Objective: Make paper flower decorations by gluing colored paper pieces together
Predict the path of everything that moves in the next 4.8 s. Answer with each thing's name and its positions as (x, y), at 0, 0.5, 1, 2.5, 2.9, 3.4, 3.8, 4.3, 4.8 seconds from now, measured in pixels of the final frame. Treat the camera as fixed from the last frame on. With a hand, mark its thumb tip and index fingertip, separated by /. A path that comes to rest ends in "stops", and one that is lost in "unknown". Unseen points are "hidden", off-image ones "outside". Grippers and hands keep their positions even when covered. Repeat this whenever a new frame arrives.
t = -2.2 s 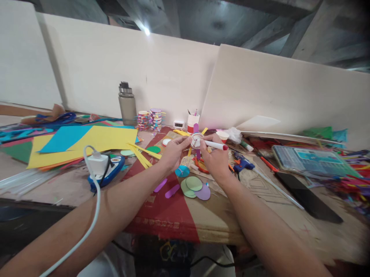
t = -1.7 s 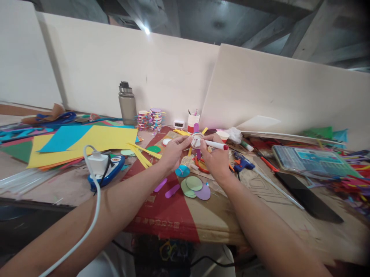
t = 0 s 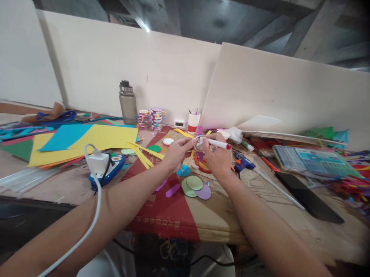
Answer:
left hand: (199, 141)/(199, 142) (198, 140)/(199, 142) (197, 139)/(198, 140) (195, 137)/(196, 139) stops

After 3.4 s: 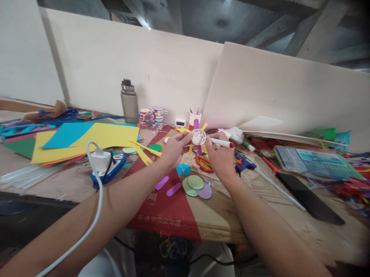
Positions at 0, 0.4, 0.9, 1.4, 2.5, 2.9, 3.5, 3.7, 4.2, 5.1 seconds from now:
paper flower with white center and purple and yellow petals: (198, 137) (198, 136) (197, 136) (198, 137) (199, 140) (198, 139) (199, 138) (193, 137) (185, 134) (185, 137)
white marker with red end: (221, 142) (220, 143) (221, 143) (215, 145) (215, 145) (221, 143) (221, 142) (225, 141) (210, 143) (184, 156)
left hand: (196, 135)/(196, 137) (195, 134)/(194, 136) (195, 133)/(195, 135) (196, 135)/(196, 137) (198, 138)/(198, 140) (195, 136)/(195, 137) (194, 135)/(196, 136) (189, 133)/(190, 134) (182, 131)/(181, 133) (183, 131)/(179, 136)
right hand: (208, 138)/(208, 140) (206, 139)/(206, 142) (207, 139)/(207, 142) (201, 142)/(202, 144) (200, 142)/(201, 143) (207, 138)/(207, 140) (207, 138)/(207, 140) (211, 136)/(210, 137) (203, 142)/(201, 135) (196, 140)/(193, 146)

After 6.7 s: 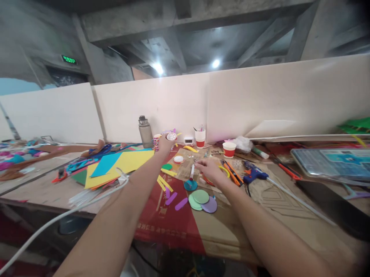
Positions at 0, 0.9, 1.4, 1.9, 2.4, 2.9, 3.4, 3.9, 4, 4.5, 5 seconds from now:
paper flower with white center and purple and yellow petals: (171, 136) (154, 132) (155, 134) stops
light green paper circle: (200, 197) (200, 197) (200, 197) (200, 197) (200, 197) (200, 197) (200, 197) (200, 197) (202, 194) (200, 165) (187, 155)
left hand: (176, 142)/(171, 135) (156, 136)/(154, 134) (158, 138)/(156, 136) (158, 138)/(156, 135) (155, 135)/(154, 134) (171, 136)/(172, 131) (190, 151)/(191, 149) (189, 155)/(190, 154) (190, 154)/(191, 154) (201, 158)/(205, 161) (190, 156)/(192, 153)
right hand: (195, 165)/(194, 167) (193, 175)/(191, 178) (194, 176)/(192, 178) (194, 176)/(192, 178) (200, 163)/(199, 164) (207, 155)/(205, 155) (204, 161)/(201, 160) (205, 205)/(200, 193) (204, 201)/(201, 191) (199, 171)/(200, 159) (195, 185)/(196, 182)

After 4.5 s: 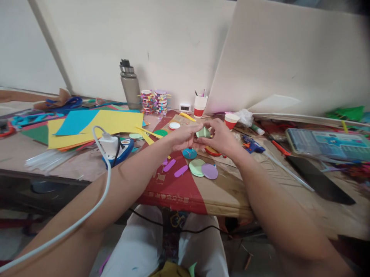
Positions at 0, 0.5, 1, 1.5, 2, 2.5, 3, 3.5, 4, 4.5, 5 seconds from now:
light green paper circle: (203, 132) (186, 120) (188, 119) (195, 129) (194, 128) (191, 126) (191, 127) (192, 128) (197, 134) stops
teal paper circle: (189, 153) (188, 154) (194, 146) (202, 133) hidden hidden hidden hidden hidden hidden hidden
purple paper circle: (210, 171) (210, 171) (210, 171) (210, 171) (210, 171) (212, 170) (202, 166) (206, 147) (210, 132) (213, 130) (207, 131)
light green paper circle: (197, 166) (197, 166) (197, 166) (197, 166) (197, 166) (197, 166) (195, 168) (202, 154) (202, 134) (206, 130) hidden
left hand: (205, 125)/(208, 129) (189, 122)/(191, 119) (192, 121)/(194, 116) (196, 123)/(201, 127) (198, 127)/(203, 120) (195, 120)/(198, 120) (194, 123)/(198, 122) (195, 121)/(200, 123) (203, 123)/(213, 132) (204, 133)/(209, 129) (206, 130)/(211, 129)
right hand: (200, 139)/(201, 127) (194, 153)/(194, 151) (199, 144)/(199, 150) (207, 127)/(207, 126) (203, 135)/(202, 134) (213, 173)/(210, 167) (203, 169)/(190, 164) (204, 148)/(203, 147) (208, 131)/(208, 130) (211, 129)/(210, 126) (205, 131)/(202, 124)

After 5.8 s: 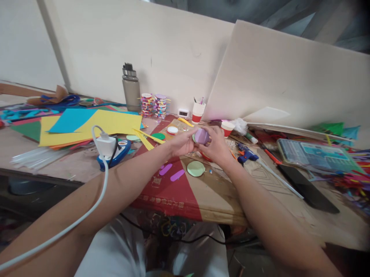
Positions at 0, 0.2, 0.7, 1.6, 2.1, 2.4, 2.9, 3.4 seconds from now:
purple paper circle: (201, 136) (203, 133) (202, 132) (194, 127) (198, 137) stops
light green paper circle: (196, 168) (196, 168) (196, 168) (198, 166) (206, 131) (203, 135) (203, 136) (206, 133)
left hand: (200, 129)/(209, 132) (197, 126)/(209, 130) (200, 130)/(207, 129) (193, 120)/(198, 120) (199, 127)/(205, 133) (201, 130)/(206, 131) (202, 130)/(206, 131) (199, 128)/(206, 132)
right hand: (199, 144)/(198, 128) (199, 141)/(200, 124) (197, 142)/(199, 122) (200, 174)/(197, 165) (206, 138)/(206, 130) (201, 144)/(203, 129) (201, 145)/(201, 128) (203, 141)/(205, 130)

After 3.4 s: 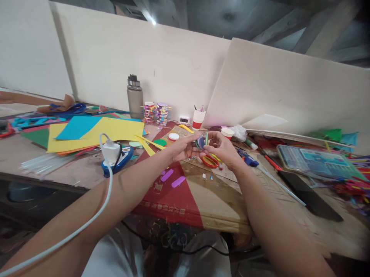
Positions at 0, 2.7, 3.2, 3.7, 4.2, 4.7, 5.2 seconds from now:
purple paper circle: (201, 142) (200, 168) stops
light green paper circle: (207, 139) (206, 138) (205, 139) (209, 142) (206, 142) (205, 139) (203, 146)
right hand: (204, 147)/(206, 136) (211, 137)/(214, 137) (210, 138)/(212, 138) (211, 136)/(212, 138) (209, 138)/(208, 139) (201, 145)/(203, 131) (199, 152)/(200, 141)

